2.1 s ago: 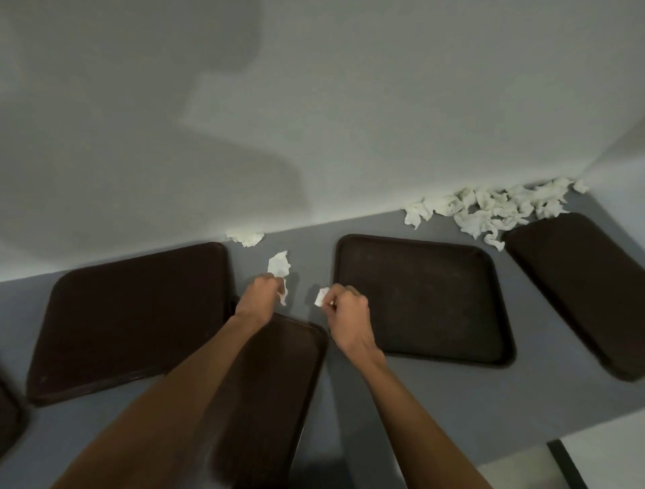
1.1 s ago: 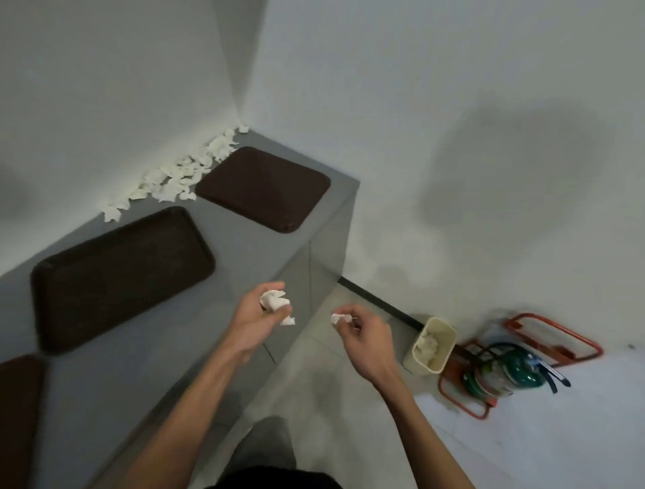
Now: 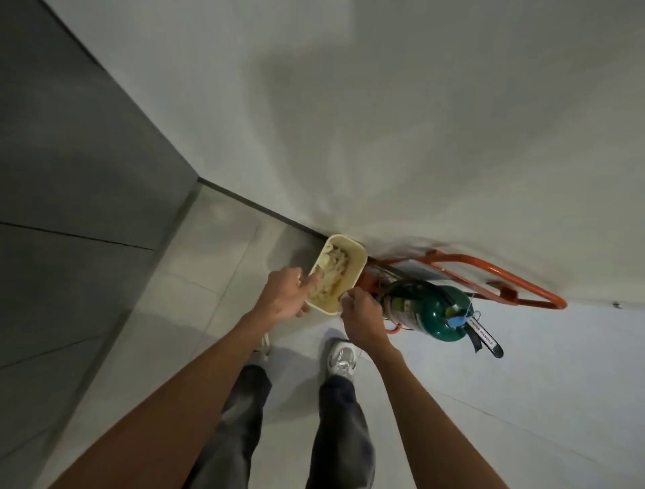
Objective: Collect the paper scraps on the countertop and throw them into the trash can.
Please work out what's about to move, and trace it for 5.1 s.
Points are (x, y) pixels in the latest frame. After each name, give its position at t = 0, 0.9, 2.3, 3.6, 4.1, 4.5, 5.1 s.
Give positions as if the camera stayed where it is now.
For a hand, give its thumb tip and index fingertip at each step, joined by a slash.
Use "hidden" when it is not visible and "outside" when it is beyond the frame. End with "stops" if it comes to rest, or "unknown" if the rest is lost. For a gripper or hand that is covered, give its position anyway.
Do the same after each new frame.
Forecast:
left hand: (320, 273)/(306, 291) (332, 293)/(329, 273) unknown
right hand: (347, 297)/(344, 302) (342, 272)/(334, 259) unknown

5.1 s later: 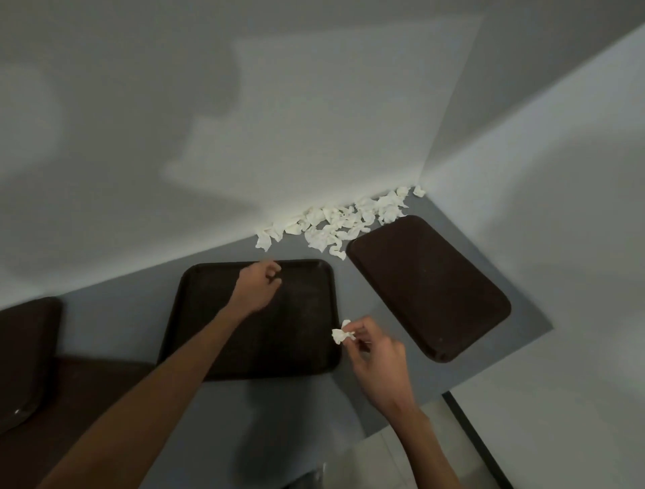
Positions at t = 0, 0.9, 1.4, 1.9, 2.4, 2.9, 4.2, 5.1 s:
small crumpled white paper scrap: (342, 333) (415, 304) (625, 458) outside outside hidden hidden hidden
small crumpled white paper scrap: (264, 240) (282, 248) (452, 337) outside outside hidden hidden hidden
left hand: (279, 281)/(279, 270) (279, 252)/(276, 255) (469, 339)/(455, 362) outside outside outside outside (365, 278)/(364, 270)
right hand: (346, 339)/(345, 334) (407, 324)/(413, 318) (574, 446)/(584, 446) outside outside outside outside (430, 295)/(423, 281)

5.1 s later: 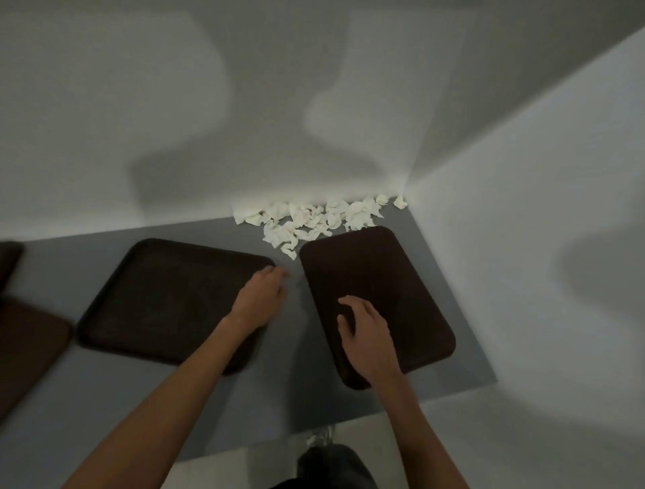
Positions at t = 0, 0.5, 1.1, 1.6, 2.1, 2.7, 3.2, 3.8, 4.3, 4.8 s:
long white paper strip: (285, 242) (285, 240) (264, 244) (260, 290) (314, 387) outside outside outside hidden hidden
twisted white paper strip: (310, 233) (310, 233) (318, 220) (312, 236) (369, 390) outside outside outside hidden hidden
left hand: (285, 283)/(289, 274) (285, 265)/(290, 260) (253, 215)/(254, 223) (272, 277)/(270, 275) (313, 399)/(324, 389) outside outside outside outside outside
right hand: (341, 315)/(341, 299) (340, 272)/(336, 264) (308, 237)/(309, 233) (307, 250)/(317, 251) (391, 398)/(384, 394) outside outside outside outside outside

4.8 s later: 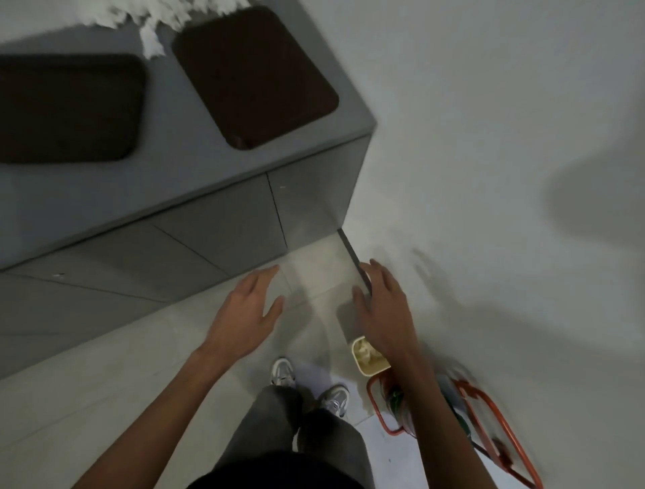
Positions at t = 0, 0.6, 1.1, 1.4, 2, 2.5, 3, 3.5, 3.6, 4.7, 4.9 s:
narrow white paper scrap: (151, 40) (151, 40) (151, 40) (152, 39) (157, 68) (81, 60) hidden hidden hidden (347, 279) (364, 310)
crumpled white paper scrap: (105, 17) (105, 17) (105, 17) (105, 17) (105, 17) (105, 17) (99, 19) (147, 43) (152, 37) (388, 283) (401, 320)
left hand: (281, 298)/(274, 266) (128, 207)/(117, 181) (128, 92)/(113, 72) (103, 66)/(101, 53) (35, 26)/(40, 15) outside outside/(15, 20) (27, 33)/(47, 41) (44, 34)/(65, 38) (363, 275)/(356, 275) (382, 310)/(378, 306)
right hand: (357, 288)/(362, 265) (261, 164)/(263, 136) (187, 62)/(180, 46) (156, 36)/(146, 33) (136, 34)/(133, 33) (47, 18)/(36, 12) (100, 23)/(88, 13) (143, 36)/(136, 33) (141, 23)/(135, 9) (394, 283)/(387, 274) (409, 319)/(403, 315)

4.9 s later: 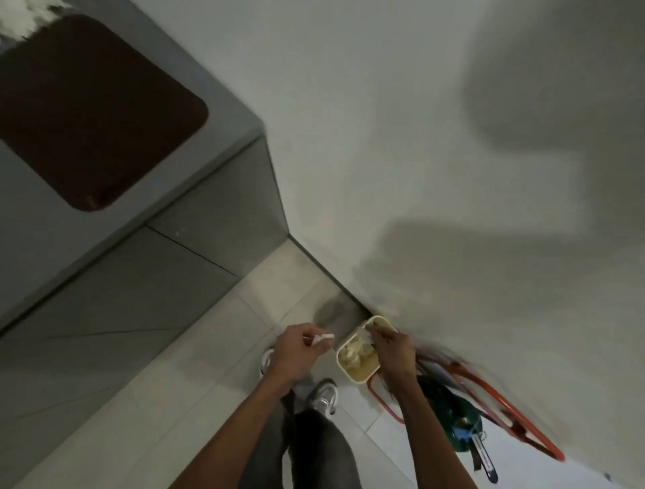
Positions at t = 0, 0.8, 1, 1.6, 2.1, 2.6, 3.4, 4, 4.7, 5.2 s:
white paper wad: (22, 12) (22, 12) (22, 12) (22, 12) (22, 12) (22, 12) (23, 10) outside hidden hidden
left hand: (335, 343)/(330, 339) (357, 358)/(357, 353) (356, 364)/(359, 355) (268, 324)/(272, 298) outside outside outside outside outside outside
right hand: (373, 333)/(365, 330) (373, 337)/(378, 326) (375, 342)/(377, 331) (322, 316)/(321, 295) (84, 209)/(83, 169) outside (5, 10)/(13, 19) outside outside outside

